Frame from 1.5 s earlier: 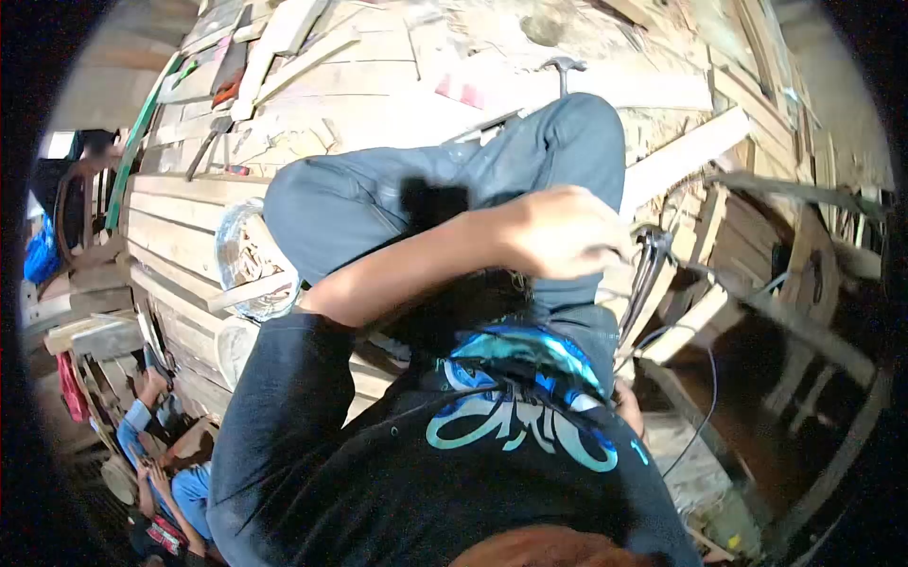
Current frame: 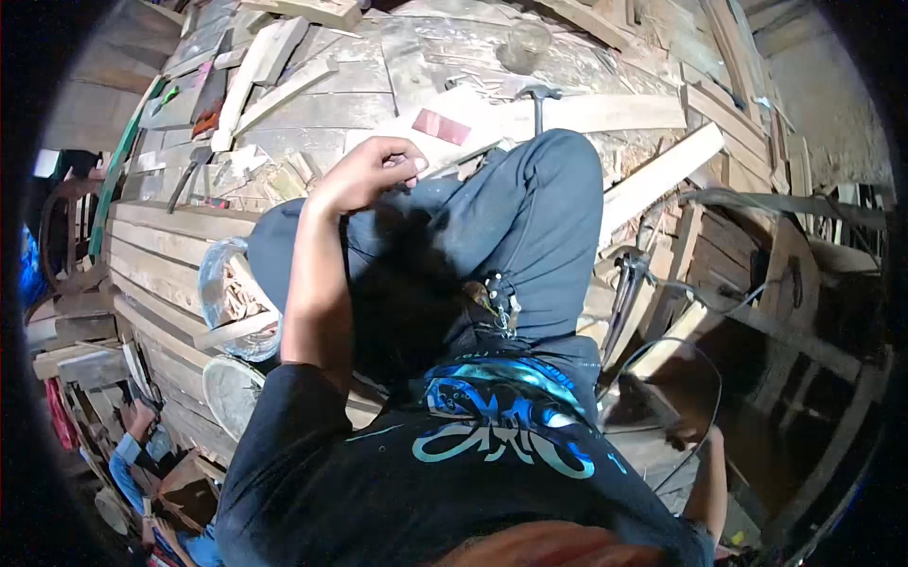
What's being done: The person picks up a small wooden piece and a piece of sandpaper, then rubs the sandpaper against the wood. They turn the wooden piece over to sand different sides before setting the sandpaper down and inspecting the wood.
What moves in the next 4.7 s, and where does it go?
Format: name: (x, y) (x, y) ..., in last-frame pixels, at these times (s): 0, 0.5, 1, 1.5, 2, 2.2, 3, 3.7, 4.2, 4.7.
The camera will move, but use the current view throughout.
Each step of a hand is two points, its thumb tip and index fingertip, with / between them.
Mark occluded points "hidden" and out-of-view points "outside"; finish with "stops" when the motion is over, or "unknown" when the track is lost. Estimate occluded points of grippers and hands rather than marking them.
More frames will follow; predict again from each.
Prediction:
left hand: (424, 165)/(417, 174) (397, 147)/(398, 149) (410, 145)/(389, 149) (422, 140)/(419, 133) (428, 142)/(427, 136) (429, 141)/(429, 136) (435, 142)/(438, 134) (436, 145)/(438, 139) stops
right hand: (676, 432)/(671, 439) (604, 190)/(608, 180) (457, 135)/(450, 121) (445, 138)/(442, 129) (445, 142)/(442, 129) (444, 140)/(442, 131) stops

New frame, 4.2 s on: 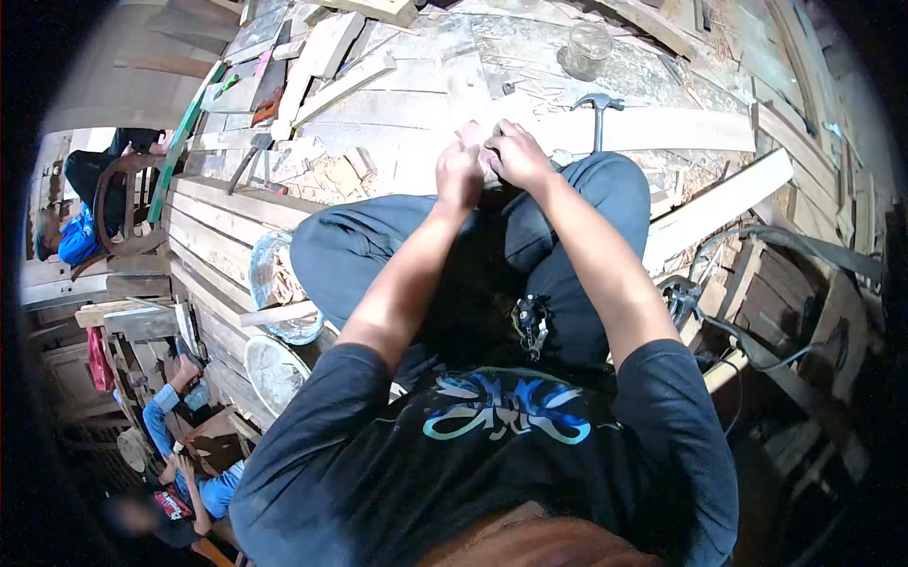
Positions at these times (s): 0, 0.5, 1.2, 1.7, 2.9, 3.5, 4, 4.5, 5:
left hand: (475, 157)/(477, 153) (475, 158)/(478, 155) (464, 150)/(465, 138) (456, 124)/(448, 116) (477, 147)/(477, 143) (476, 146)/(477, 146) (477, 140)/(477, 138) (473, 151)/(473, 149) (478, 142)/(476, 136)

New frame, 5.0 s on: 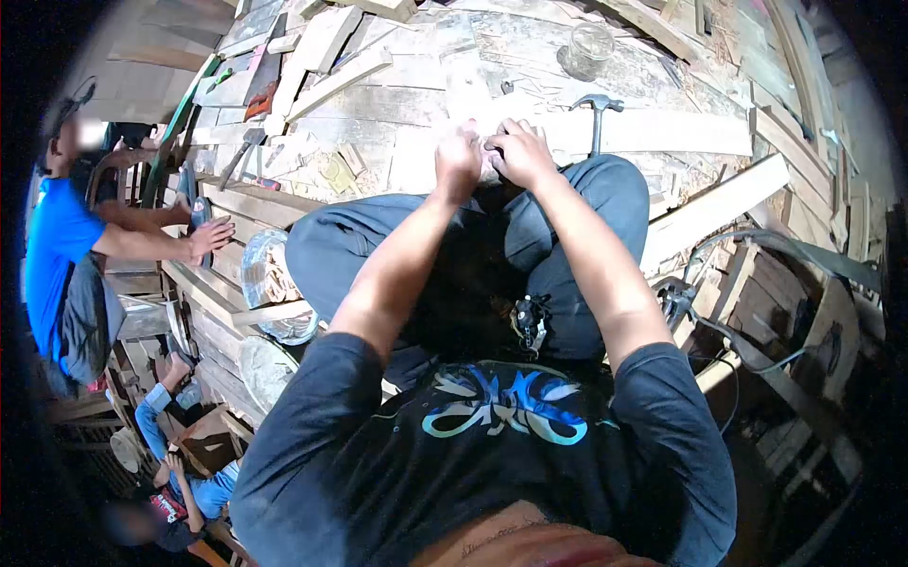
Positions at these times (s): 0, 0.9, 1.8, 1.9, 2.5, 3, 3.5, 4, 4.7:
small thin wooden peg: hidden hidden hidden hidden hidden hidden (440, 125) (468, 124) (465, 125)
left hand: (477, 142)/(476, 135) (479, 138)/(478, 135) (478, 147)/(476, 145) (478, 146)/(477, 143) (477, 139)/(476, 138) (479, 145)/(478, 143) (445, 119)/(450, 100) (455, 127)/(455, 118) (451, 128)/(450, 114)
right hand: (494, 157)/(489, 148) (495, 158)/(489, 150) (497, 157)/(490, 148) (493, 158)/(489, 148) (495, 157)/(490, 150) (494, 157)/(491, 148) (485, 157)/(484, 143) (485, 125)/(479, 132) (495, 131)/(500, 124)

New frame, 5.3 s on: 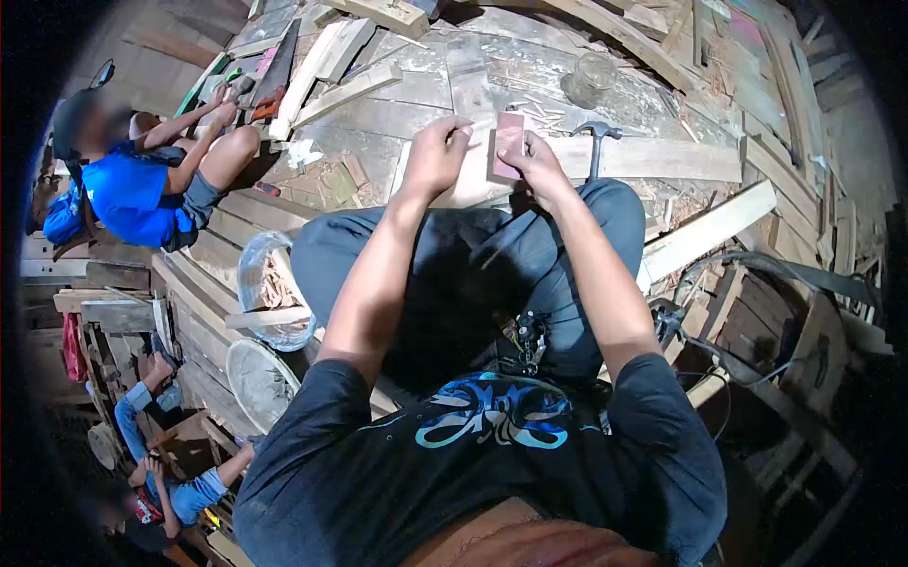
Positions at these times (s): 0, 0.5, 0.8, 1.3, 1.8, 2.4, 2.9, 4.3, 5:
reddish-pink sandpaper piece: (508, 146) (495, 123) (478, 126) (477, 129) (488, 110) (493, 97) stops
small thin wooden peg: (472, 132) (471, 115) (463, 111) (458, 118) (468, 117) (465, 117) (464, 115) (464, 116) (469, 122)
left hand: (466, 130)/(468, 124) (461, 127)/(455, 134) (450, 125)/(446, 131) (447, 130)/(441, 136) (456, 134)/(449, 139) (453, 132)/(446, 138) (454, 130)/(446, 137) (454, 132)/(453, 140) (460, 139)/(459, 143)
right hand: (502, 150)/(501, 140) (503, 109)/(482, 110) (489, 106)/(465, 111) (486, 115)/(464, 117) (502, 93)/(476, 89) (513, 82)/(495, 64) (515, 83)/(494, 66) (512, 83)/(491, 67) (512, 93)/(491, 77)

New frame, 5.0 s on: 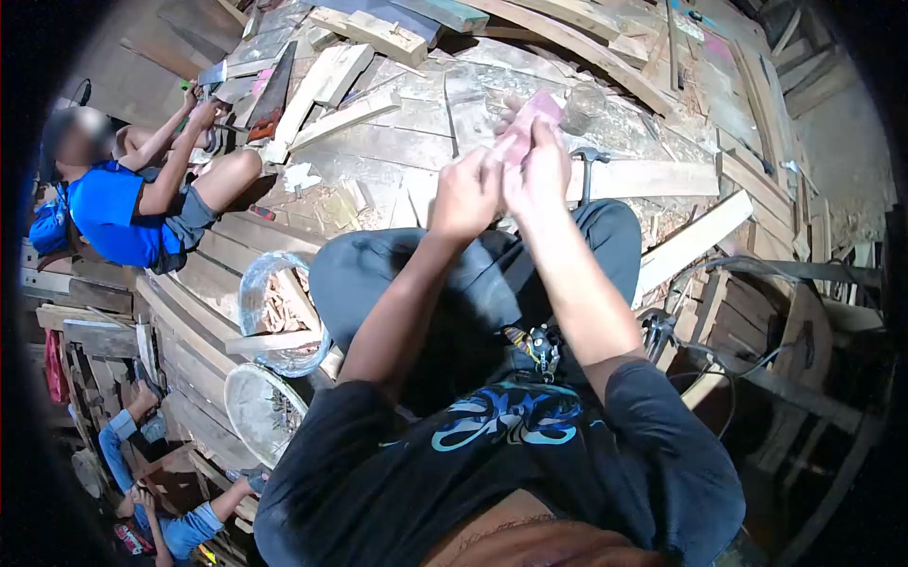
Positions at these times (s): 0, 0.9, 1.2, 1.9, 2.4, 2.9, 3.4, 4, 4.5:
reddish-pink sandpaper piece: (529, 126) (530, 121) (536, 121) (491, 166) (494, 167) (496, 168) (506, 163) (507, 149) (502, 143)
small thin wooden peg: (504, 145) (503, 141) (506, 151) (455, 125) (475, 147) (452, 134) (493, 146) (495, 149) (487, 151)
left hand: (496, 159)/(493, 163) (494, 152)/(492, 155) (493, 161)/(491, 166) (450, 141)/(443, 122) (476, 150)/(472, 132) (452, 140)/(455, 129) (476, 158)/(482, 135) (488, 160)/(487, 142) (484, 159)/(482, 145)
right hand: (540, 120)/(521, 105) (543, 112)/(519, 97) (554, 111)/(534, 94) (499, 173)/(508, 149) (483, 154)/(477, 148) (502, 185)/(514, 170) (513, 137)/(491, 131) (534, 124)/(493, 114) (536, 126)/(483, 115)

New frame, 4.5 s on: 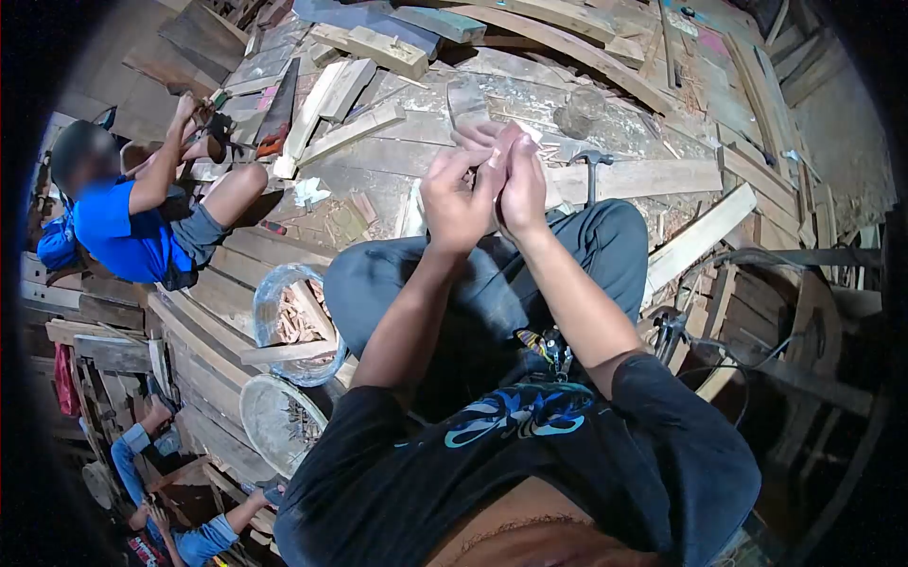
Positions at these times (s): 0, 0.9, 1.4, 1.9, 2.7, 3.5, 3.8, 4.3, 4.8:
reddish-pink sandpaper piece: (506, 149) (514, 153) (505, 157) (502, 164) (508, 163) (543, 171) (522, 162) (507, 128) (526, 128)
small thin wooden peg: (492, 157) (495, 165) hidden hidden hidden (425, 142) (420, 137) (448, 134) (473, 137)
left hand: (490, 165)/(487, 152) (496, 168)/(494, 157) (490, 165)/(487, 157) (488, 159)/(486, 155) (492, 167)/(492, 159) (415, 138)/(428, 129) (415, 142)/(419, 116) (433, 140)/(429, 128) (463, 148)/(464, 138)
right hand: (538, 131)/(487, 123) (540, 132)/(496, 115) (529, 140)/(487, 127) (510, 152)/(483, 144) (524, 148)/(490, 137) (553, 147)/(530, 147) (522, 156)/(507, 156) (467, 133)/(476, 117) (484, 128)/(496, 110)

